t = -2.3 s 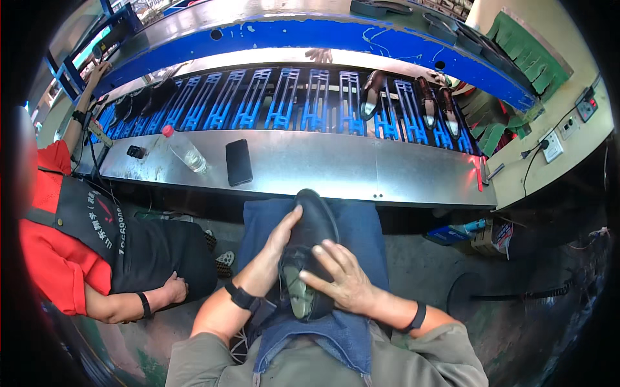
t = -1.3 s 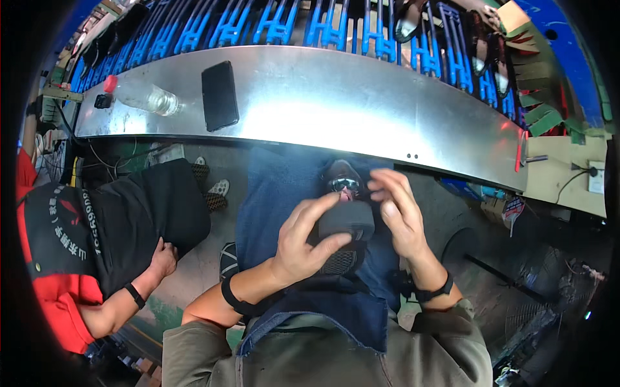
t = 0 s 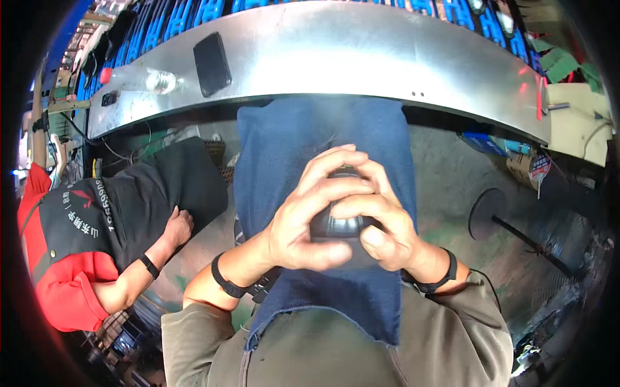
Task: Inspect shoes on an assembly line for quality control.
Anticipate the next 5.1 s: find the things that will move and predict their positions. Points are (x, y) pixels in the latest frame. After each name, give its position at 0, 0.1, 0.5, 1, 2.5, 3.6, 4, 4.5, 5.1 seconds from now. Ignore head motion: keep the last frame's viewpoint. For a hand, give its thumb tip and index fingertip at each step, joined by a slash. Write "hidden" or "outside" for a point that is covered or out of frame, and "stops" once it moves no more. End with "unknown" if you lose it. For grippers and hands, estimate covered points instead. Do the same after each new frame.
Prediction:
black leather shoe with sole: (343, 215) (350, 230) (372, 260) (332, 240) (334, 198) outside outside stops
black lace-up shoe on last: outside outside outside outside outside outside outside (410, 31) (469, 72)
left hand: (345, 257)/(363, 182) (352, 241)/(366, 185) (352, 255)/(344, 175) (336, 210)/(300, 138) (282, 150)/(325, 156) outside outside unknown
right hand: (361, 240)/(332, 209) (373, 230)/(341, 207) (451, 247)/(381, 193) (342, 206)/(363, 128) (415, 206)/(402, 171) outside (419, 17)/outside (415, 81)/(434, 67) (470, 61)/(495, 28)

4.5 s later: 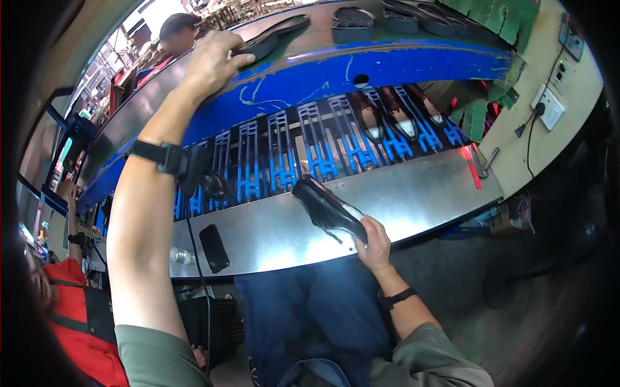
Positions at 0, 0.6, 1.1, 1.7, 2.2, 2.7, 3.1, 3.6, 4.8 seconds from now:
black lace-up shoe on last: (329, 210) (340, 233) (333, 353) (278, 361) (258, 379) (263, 375) (265, 377) (270, 380) (308, 364)
black rubber sole: (271, 37) (280, 304) (287, 311) (255, 341) (255, 352) (262, 348) (265, 350) (274, 349) (315, 320)
left hand: (245, 61)/(238, 49) (317, 345)/(306, 345) (262, 270)/(266, 263) (212, 309)/(248, 312) (234, 341)/(274, 334) (235, 342)/(275, 332) (240, 348)/(277, 334) (260, 373)/(258, 335) (305, 343)/(288, 308)
right hand: (356, 234)/(364, 219) (349, 229)/(355, 198) (366, 311)/(352, 302) (327, 334)/(307, 333) (317, 360)/(297, 347) (317, 356)/(298, 347) (319, 356)/(302, 351) (324, 359)/(309, 354) (355, 316)/(320, 330)

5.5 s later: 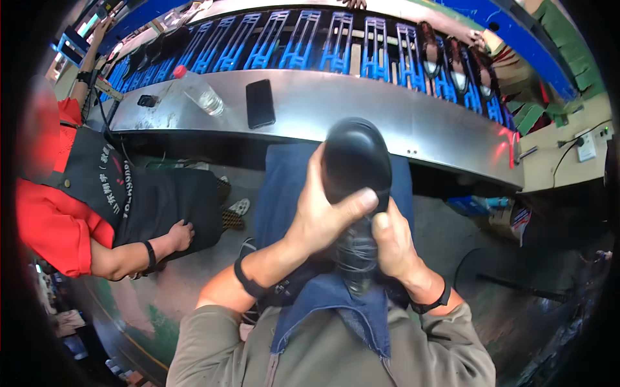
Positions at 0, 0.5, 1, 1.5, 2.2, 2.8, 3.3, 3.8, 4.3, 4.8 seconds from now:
black lace-up shoe on last: (356, 198) (328, 221) (345, 229) (342, 239) (331, 235) (353, 207) (362, 177) (362, 156) (364, 155) (373, 199)
black rubber sole: (368, 202) (360, 206) (381, 223) (374, 233) (349, 217) (353, 217) (356, 217) (359, 191) (364, 178) (375, 229)
left hand: (368, 195)/(336, 146) (312, 181)/(344, 167) (351, 180)/(334, 124) (345, 191)/(335, 136) (322, 170)/(317, 145) (336, 151)/(351, 154) (363, 207)/(356, 174) (358, 181)/(350, 160) (363, 176)/(357, 149) (370, 231)/(379, 178)
right hand: (376, 213)/(364, 193) (338, 191)/(357, 157) (353, 191)/(357, 147) (349, 196)/(355, 169) (335, 227)/(345, 185) (362, 248)/(350, 235) (354, 178)/(359, 149) (369, 180)/(375, 160) (371, 178)/(380, 153) (384, 225)/(364, 200)

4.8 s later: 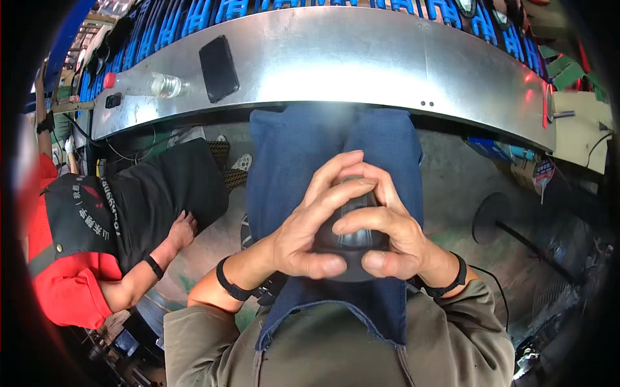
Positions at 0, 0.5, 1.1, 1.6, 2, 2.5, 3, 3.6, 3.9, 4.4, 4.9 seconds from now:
black lace-up shoe on last: (351, 218) (359, 259) (307, 239) (330, 201) (324, 184) (403, 227) (418, 184) (221, 0) outside hidden hidden
black lace-up shoe on last: outside outside outside outside outside outside outside outside outside (521, 80) (509, 36)
left hand: (344, 268)/(362, 179) (341, 274)/(337, 194) (315, 218)/(281, 147) (338, 174)/(311, 123) (334, 160)/(308, 126) (323, 208)/(325, 195) (374, 214)/(391, 166) outside (257, 16)/outside unknown
right hand: (365, 256)/(337, 221) (363, 258)/(356, 228) (322, 212)/(327, 128) (331, 167)/(334, 120) (340, 162)/(354, 127) (462, 170)/(434, 159) (458, 162)/(432, 160) outside outside (453, 106)/(474, 91) (442, 86)/(462, 71)

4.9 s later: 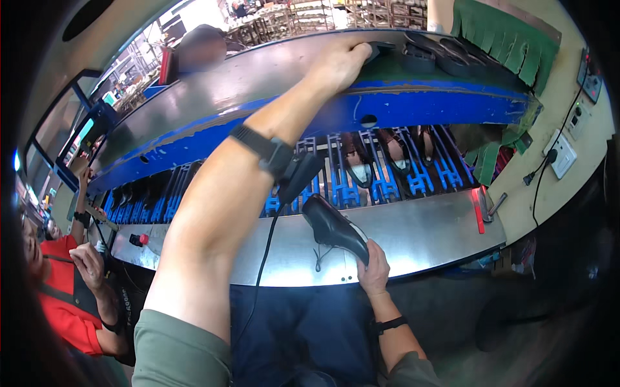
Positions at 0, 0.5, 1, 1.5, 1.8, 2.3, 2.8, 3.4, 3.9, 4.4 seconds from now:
black lace-up shoe on last: (335, 228) (315, 248) (279, 370) (301, 366) (239, 383) (224, 385) (222, 381) (224, 378) (250, 370) (235, 368)
black rubber sole: (378, 49) (243, 334) (258, 330) (213, 345) (220, 352) (222, 360) (221, 356) (222, 355) (250, 349) (246, 349)
left hand: (372, 54)/(367, 46) (282, 372)/(272, 355) (237, 288)/(238, 282) (173, 304)/(205, 300) (187, 319)/(229, 325) (193, 349)/(245, 347) (190, 348)/(241, 344) (231, 382)/(220, 337) (269, 376)/(238, 328) (269, 372)/(244, 327)
right hand: (361, 257)/(371, 241) (357, 239)/(366, 214) (310, 330)/(317, 318) (339, 355)/(322, 350) (276, 373)/(271, 352) (273, 378)/(267, 355) (272, 372)/(268, 356) (274, 371)/(267, 353) (306, 346)/(278, 339) (294, 347)/(275, 334)

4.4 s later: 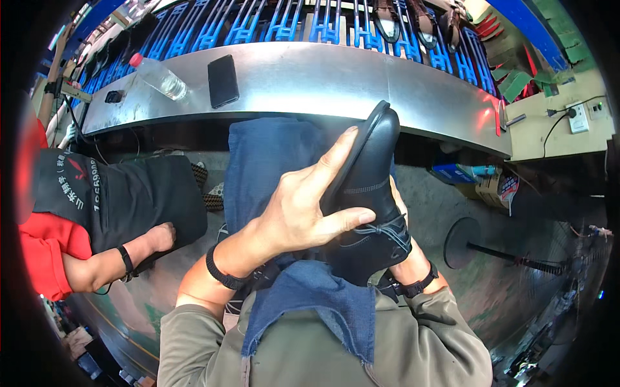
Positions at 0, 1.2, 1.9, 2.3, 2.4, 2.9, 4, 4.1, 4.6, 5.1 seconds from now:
black lace-up shoe on last: (368, 198) (284, 199) (307, 166) (330, 147) (332, 144) (336, 122) (353, 167) (358, 178) (349, 169) (341, 175)
black rubber sole: (344, 174) (317, 173) (325, 185) (329, 190) (329, 194) (339, 156) (354, 197) (359, 208) (318, 178) (347, 128)
left hand: (367, 216)/(353, 130) (261, 161)/(293, 154) (279, 106)/(310, 114) (312, 190)/(308, 141) (334, 195)/(321, 153) (338, 152)/(327, 128) (347, 166)/(363, 152) (332, 205)/(346, 149) (306, 183)/(279, 102) (345, 165)/(324, 117)
right hand: (392, 175)/(347, 163) (296, 208)/(318, 155) (318, 219)/(308, 196) (315, 148)/(326, 106) (319, 150)/(328, 116) (346, 150)/(352, 125) (376, 171)/(343, 165) (393, 176)/(347, 170) (386, 126)/(359, 110) (351, 161)/(352, 115)

